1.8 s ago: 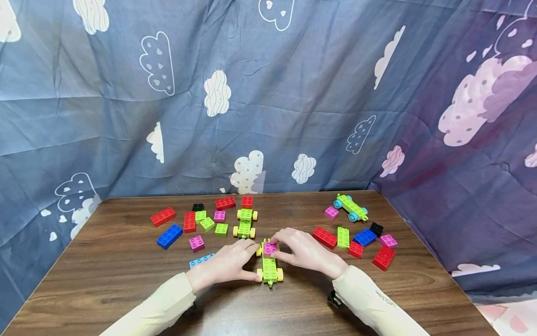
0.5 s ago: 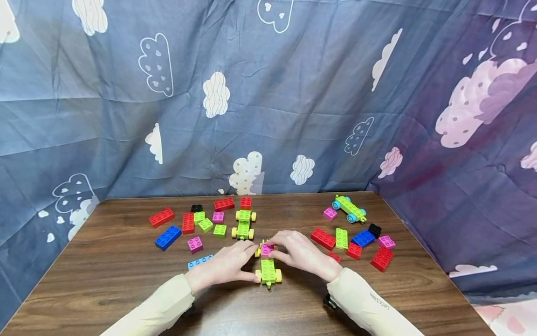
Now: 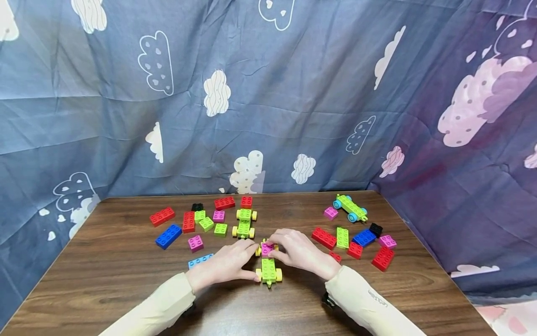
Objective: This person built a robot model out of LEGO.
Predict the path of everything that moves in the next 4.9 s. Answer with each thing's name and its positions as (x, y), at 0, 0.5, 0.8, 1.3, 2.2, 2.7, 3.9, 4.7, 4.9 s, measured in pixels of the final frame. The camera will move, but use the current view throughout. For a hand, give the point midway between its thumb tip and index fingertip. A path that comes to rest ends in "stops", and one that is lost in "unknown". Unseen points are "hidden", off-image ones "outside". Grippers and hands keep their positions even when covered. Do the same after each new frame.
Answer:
right hand: (276, 251) (276, 251) (276, 251) (278, 249) (337, 228) (351, 238) (348, 232) stops

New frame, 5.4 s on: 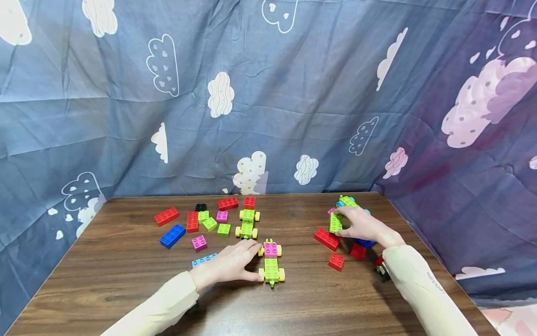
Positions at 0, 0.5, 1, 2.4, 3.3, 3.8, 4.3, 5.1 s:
long lime green brick: (336, 223) (310, 231) (291, 240) (274, 247) stops
right hand: (343, 223) (318, 232) (299, 241) (281, 249) stops

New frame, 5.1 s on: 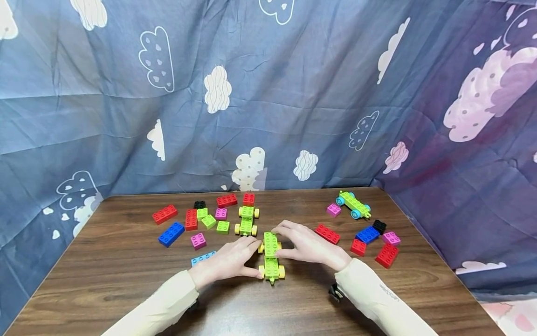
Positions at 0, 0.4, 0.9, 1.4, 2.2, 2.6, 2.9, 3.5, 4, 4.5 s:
small red square brick: hidden hidden (335, 262) (335, 262) (327, 258) (326, 259) (321, 258) (307, 249) (292, 236) (280, 233)
right hand: (280, 244) (281, 245) (286, 244) (321, 242) (336, 260) (336, 260) (331, 259) (317, 248) (302, 237) (289, 234)

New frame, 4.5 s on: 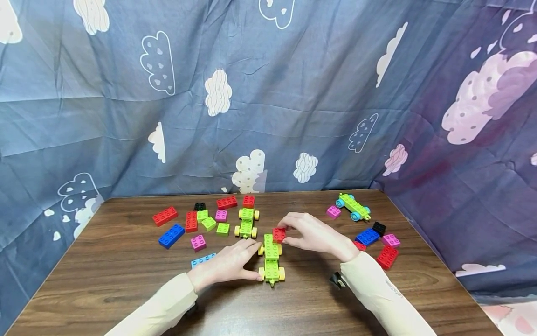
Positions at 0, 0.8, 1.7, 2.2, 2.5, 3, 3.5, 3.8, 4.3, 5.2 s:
right hand: (289, 236) (282, 237) (279, 236) stops

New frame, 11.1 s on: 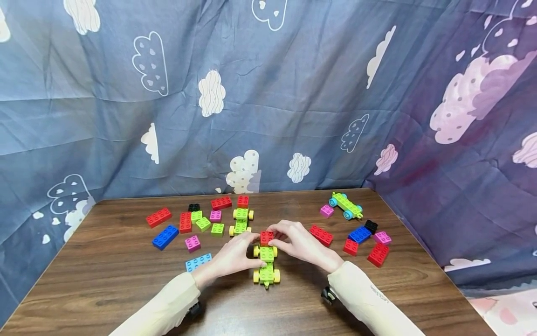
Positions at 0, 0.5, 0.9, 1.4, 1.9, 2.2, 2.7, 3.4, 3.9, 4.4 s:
lime green car base with yellow wheels: (266, 268) (266, 268) (266, 268) (268, 266) (269, 266) (270, 262) (273, 258) (279, 253) (283, 245) (285, 241)
long lime green brick: (267, 251) (267, 251) (266, 251) (267, 250) (268, 249) (270, 247) (273, 242) (279, 237) (283, 231) (285, 226)
small red square brick: (267, 238) (267, 238) (267, 238) (267, 237) (268, 236) (270, 233) (274, 229) (280, 225) (282, 219) (284, 215)
left hand: (272, 249) (272, 250) (272, 250) (267, 259) (269, 260) (270, 256) (274, 253) (279, 250) (283, 245) (285, 240)
right hand: (276, 239) (278, 238) (279, 238) (278, 236) (279, 236) (282, 233) (287, 230) (314, 225) (327, 240) (328, 246)

